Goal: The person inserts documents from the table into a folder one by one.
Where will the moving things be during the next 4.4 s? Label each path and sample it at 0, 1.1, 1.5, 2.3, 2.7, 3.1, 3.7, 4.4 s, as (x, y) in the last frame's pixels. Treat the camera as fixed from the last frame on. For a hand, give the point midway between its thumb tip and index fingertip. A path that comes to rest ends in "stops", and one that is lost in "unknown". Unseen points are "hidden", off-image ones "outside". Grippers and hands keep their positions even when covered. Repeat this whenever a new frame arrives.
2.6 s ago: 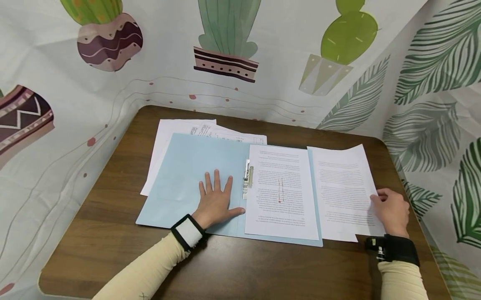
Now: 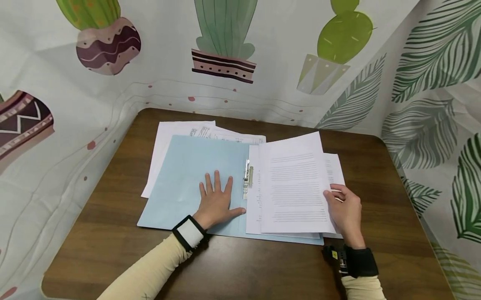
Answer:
printed white sheet: (296, 185) (283, 191) stops
right hand: (323, 188) (310, 193) (308, 194) (303, 201) stops

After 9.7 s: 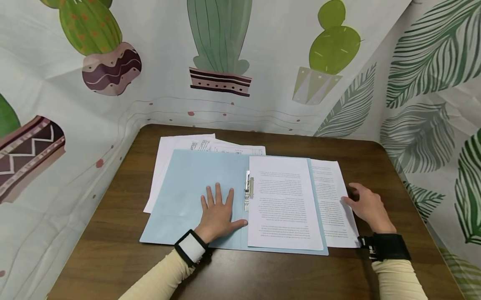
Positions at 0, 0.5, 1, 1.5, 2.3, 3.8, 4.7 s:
printed white sheet: (333, 203) (333, 203) (333, 203) (332, 203) (332, 203) (337, 198) (352, 194)
right hand: (343, 192) (342, 193) (340, 193) (339, 194) (340, 194) (354, 193) (386, 187)

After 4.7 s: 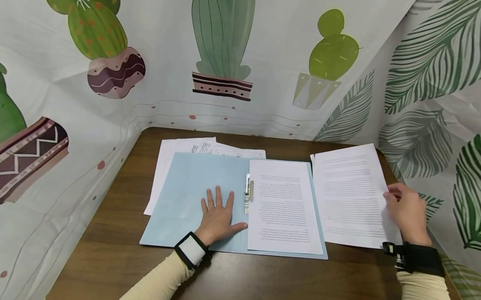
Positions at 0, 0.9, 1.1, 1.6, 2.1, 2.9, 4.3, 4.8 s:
printed white sheet: (351, 197) (380, 188) (384, 186) (377, 186) (357, 187) (314, 193) (283, 200) (283, 203)
right hand: (385, 191) (425, 186) (428, 186) (420, 185) (392, 186) (341, 188) (309, 193) (308, 194)

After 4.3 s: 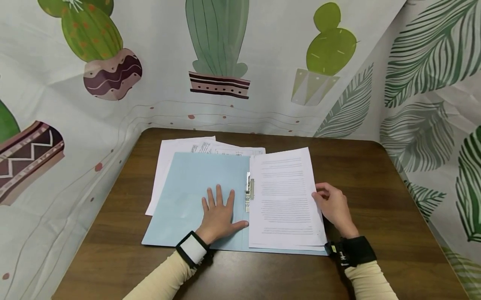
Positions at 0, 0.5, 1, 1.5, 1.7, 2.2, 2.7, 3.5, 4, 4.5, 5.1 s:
right hand: (310, 190) (308, 191) (308, 193) (308, 195) (307, 195) (306, 196) (307, 195) (295, 201) (291, 205) stops

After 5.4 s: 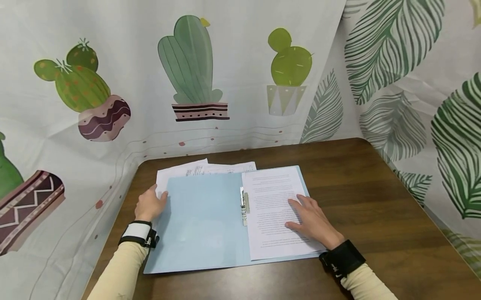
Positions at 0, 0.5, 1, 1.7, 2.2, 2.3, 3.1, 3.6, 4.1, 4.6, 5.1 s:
printed white sheet: (162, 181) (162, 182) (162, 182) (161, 183) (161, 183) (160, 183) (154, 181) (143, 174) (133, 164) (141, 157) (152, 156)
left hand: (157, 189) (154, 191) (155, 192) (153, 195) (154, 196) (152, 195) (133, 175) (121, 160) (108, 151) (110, 146) (122, 148)

